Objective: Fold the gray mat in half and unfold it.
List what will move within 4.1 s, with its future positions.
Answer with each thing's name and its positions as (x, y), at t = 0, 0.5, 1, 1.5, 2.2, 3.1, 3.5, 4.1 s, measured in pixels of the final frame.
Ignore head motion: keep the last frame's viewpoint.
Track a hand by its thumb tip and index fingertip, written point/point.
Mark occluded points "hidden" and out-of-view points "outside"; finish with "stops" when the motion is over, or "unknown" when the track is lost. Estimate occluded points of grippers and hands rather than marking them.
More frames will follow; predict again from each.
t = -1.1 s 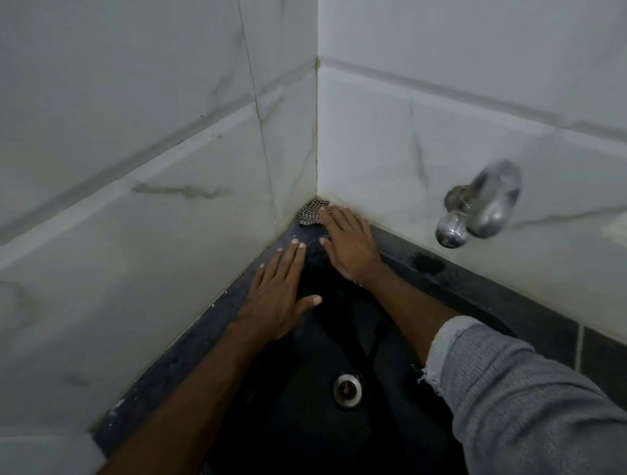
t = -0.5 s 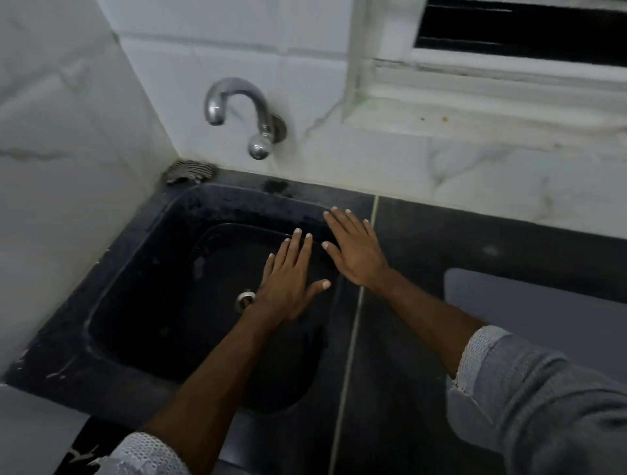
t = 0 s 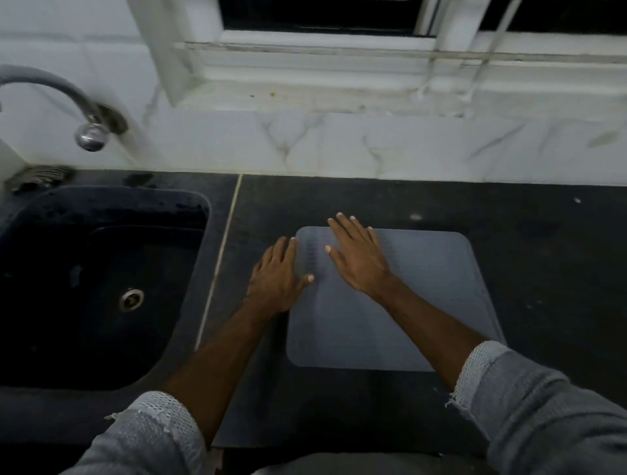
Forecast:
gray ribbed silicone mat: (392, 299) (392, 299) (387, 299) (386, 299) (392, 299) (398, 297) (397, 294) (417, 287)
left hand: (316, 274)/(292, 238) (295, 283)/(286, 285) (299, 284)/(295, 295) (299, 284)/(291, 291) (355, 258)/(356, 261) (399, 253)/(400, 255) (404, 248)/(403, 250) (387, 213)/(390, 200)
right hand: (329, 245)/(333, 219) (472, 289)/(475, 281) (493, 293)/(490, 284) (484, 294)/(484, 288) (439, 260)/(442, 255) (411, 246)/(407, 241) (399, 262)/(409, 234) (427, 245)/(427, 224)

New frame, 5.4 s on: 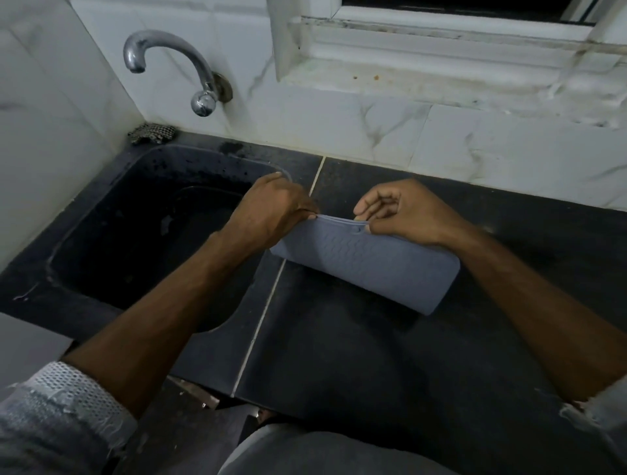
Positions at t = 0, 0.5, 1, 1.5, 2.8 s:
gray ribbed silicone mat: (361, 260) (362, 272) (348, 278) (342, 276) (336, 282)
left hand: (308, 209)/(312, 215) (310, 233)/(318, 228) (298, 308)/(306, 300) (286, 326)/(296, 323) (342, 367)/(332, 300)
right hand: (368, 230)/(357, 215) (359, 224)/(354, 212) (364, 196)/(360, 194) (369, 179)/(363, 180) (378, 275)/(384, 256)

